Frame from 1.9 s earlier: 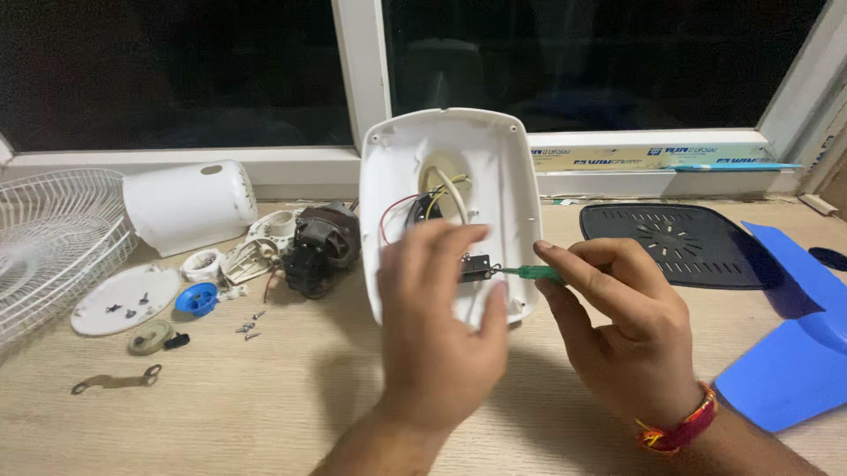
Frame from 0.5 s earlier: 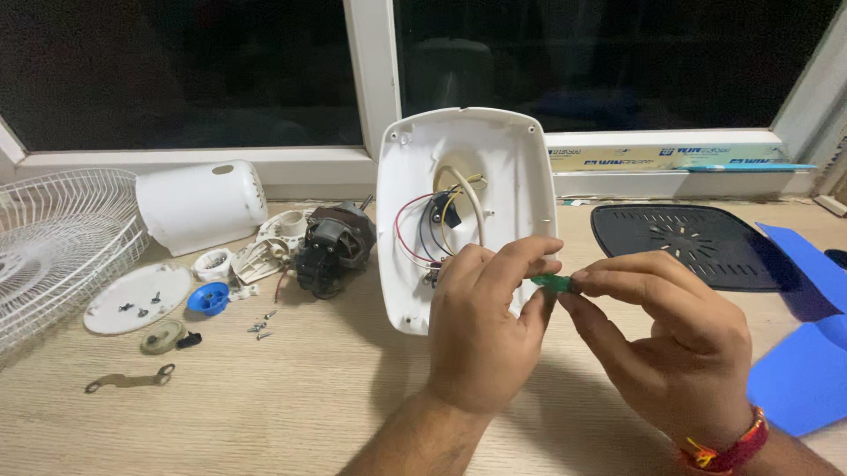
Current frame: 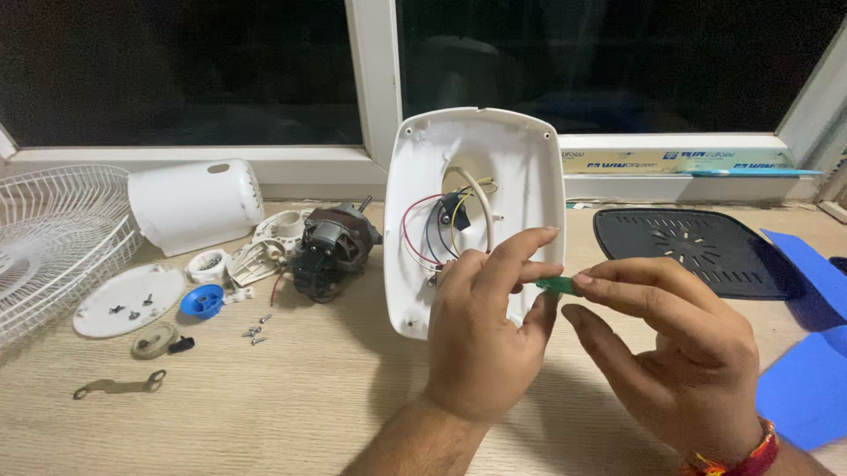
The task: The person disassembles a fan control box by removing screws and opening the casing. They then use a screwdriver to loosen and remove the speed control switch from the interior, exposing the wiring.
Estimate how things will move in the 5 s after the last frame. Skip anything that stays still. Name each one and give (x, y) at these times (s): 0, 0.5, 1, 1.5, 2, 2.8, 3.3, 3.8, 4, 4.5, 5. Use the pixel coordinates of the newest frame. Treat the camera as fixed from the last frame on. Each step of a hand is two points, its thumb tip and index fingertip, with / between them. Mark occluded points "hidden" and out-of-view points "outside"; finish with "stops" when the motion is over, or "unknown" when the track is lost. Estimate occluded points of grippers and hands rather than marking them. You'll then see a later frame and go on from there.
left hand: (558, 296)/(552, 230) (559, 300)/(562, 250) (564, 302)/(573, 250) (563, 303)/(568, 232) (564, 302)/(568, 237) (564, 299)/(570, 248) (560, 302)/(575, 250) (568, 302)/(571, 255) (567, 298)/(570, 251) (566, 300)/(574, 254) (566, 302)/(578, 249)
right hand: (576, 322)/(580, 281) (587, 309)/(588, 283) (585, 308)/(592, 282) (587, 306)/(596, 273) (583, 306)/(600, 276) (576, 307)/(599, 273) (574, 309)/(595, 283) (578, 305)/(597, 277) (583, 307)/(599, 274) (592, 310)/(604, 273) (585, 310)/(604, 276)

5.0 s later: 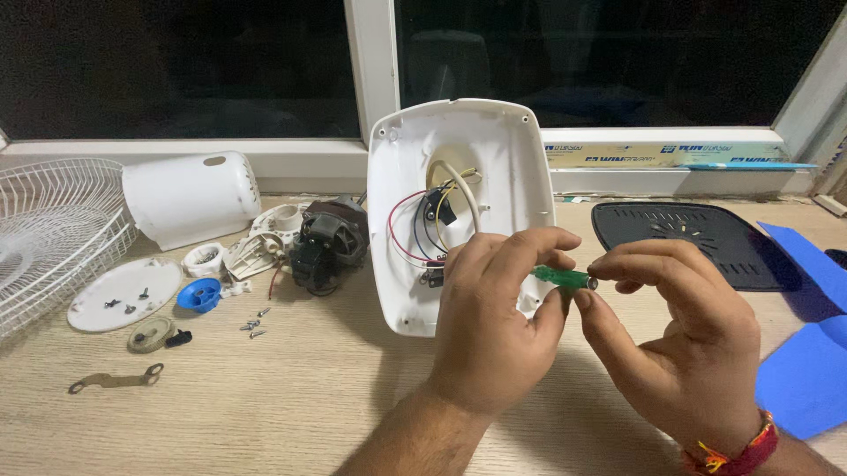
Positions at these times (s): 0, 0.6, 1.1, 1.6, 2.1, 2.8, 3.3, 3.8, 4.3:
right hand: (581, 299)/(601, 265) (579, 301)/(602, 262) (576, 298)/(600, 264) (572, 295)/(590, 271) (573, 295)/(589, 263) (578, 302)/(580, 263) stops

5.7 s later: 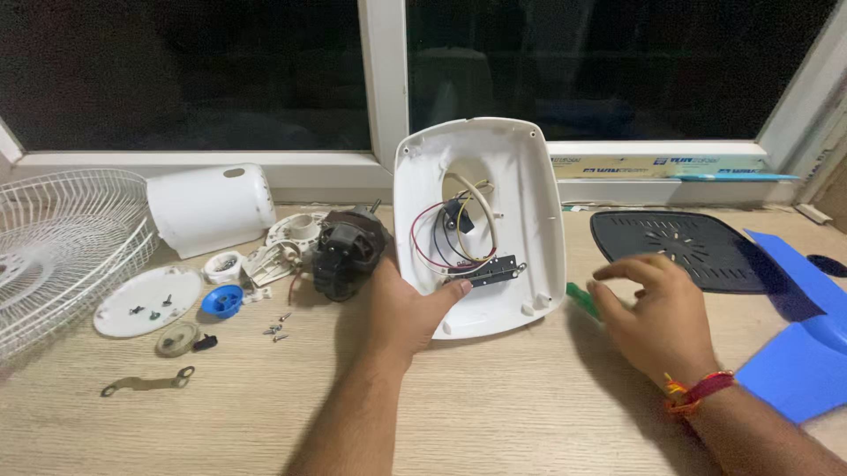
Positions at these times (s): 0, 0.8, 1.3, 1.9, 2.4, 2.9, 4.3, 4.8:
green-handled screwdriver: (585, 301) hidden hidden hidden hidden hidden (547, 283) (517, 295)
left hand: (466, 286)/(438, 242) (472, 288)/(436, 232) (476, 289)/(439, 236) (479, 291)/(443, 234) (477, 289)/(442, 234) (476, 292)/(438, 238) (441, 278)/(445, 237) (457, 279)/(452, 242)
right hand: (592, 286)/(595, 275) (521, 277)/(525, 269) (524, 276)/(531, 243) (526, 280)/(525, 244) (526, 278)/(526, 228) (527, 280)/(522, 229) (556, 289)/(563, 288) (513, 308)/(526, 303)

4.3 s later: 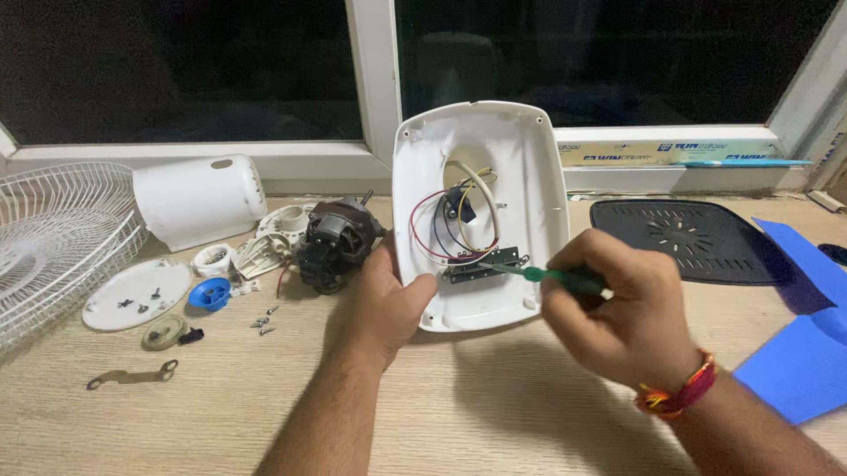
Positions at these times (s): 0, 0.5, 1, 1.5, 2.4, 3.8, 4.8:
green-handled screwdriver: (545, 276) (513, 289) (512, 283) (501, 280) (524, 282) (519, 292) (494, 281)
left hand: (435, 271)/(440, 228) (453, 273)/(447, 234) (453, 274)/(447, 243) (455, 276)/(447, 246) (455, 274)/(448, 246) (428, 237)/(438, 253) (405, 218)/(370, 190)
right hand: (554, 283)/(561, 282) (509, 303)/(523, 297) (511, 304)/(520, 285) (504, 297)/(505, 283) (503, 278)/(526, 278) (503, 274)/(526, 264) (490, 293)/(518, 267)

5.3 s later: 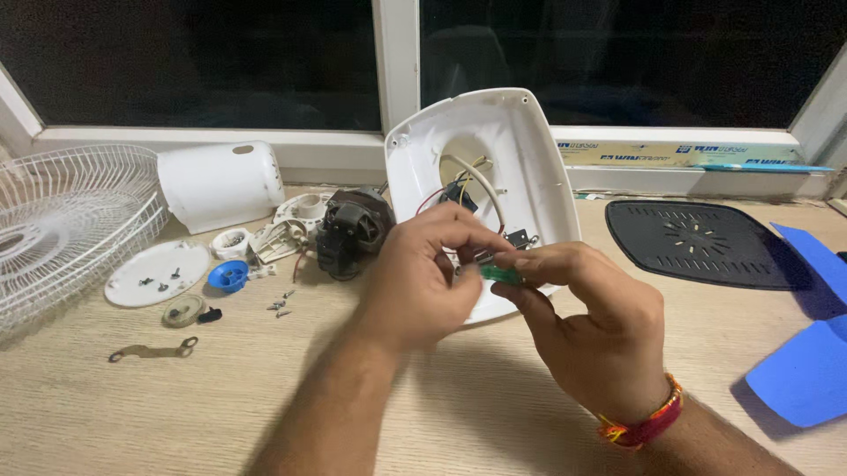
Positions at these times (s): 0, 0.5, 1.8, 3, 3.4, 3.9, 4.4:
green-handled screwdriver: (496, 272) (481, 272) (483, 280) (487, 269) (488, 267) (494, 275) (605, 214)
left hand: (479, 275)/(507, 259) (488, 285)/(506, 266) (503, 303)/(503, 275) (424, 224)/(428, 210) (463, 265)/(493, 246) (504, 289)/(498, 268) (450, 242)/(424, 219)
right hand: (502, 291)/(521, 268) (501, 291)/(506, 271) (487, 305)/(497, 282) (507, 292)/(515, 270) (509, 286)/(505, 267) (504, 297)/(522, 244) (612, 211)/(606, 198)

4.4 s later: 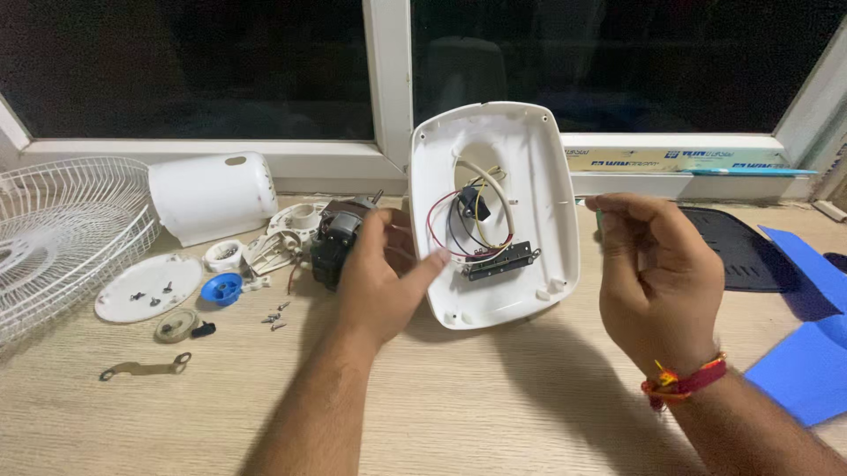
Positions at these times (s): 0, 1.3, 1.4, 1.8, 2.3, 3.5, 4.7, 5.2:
green-handled screwdriver: (600, 222) (626, 301) stops
left hand: (447, 252)/(420, 229) (466, 294)/(465, 286) (467, 294)/(447, 283) (466, 298)/(448, 289) (467, 295)/(469, 284) (469, 299)/(453, 287) (468, 299)/(475, 280) (466, 301)/(464, 285)
right hand: (606, 220)/(600, 207) (482, 290)/(483, 276) (486, 289)/(483, 276) (489, 291)/(487, 272) (487, 292)/(482, 273) (486, 290)/(485, 274) (486, 292)/(482, 275) (492, 284)/(487, 271)

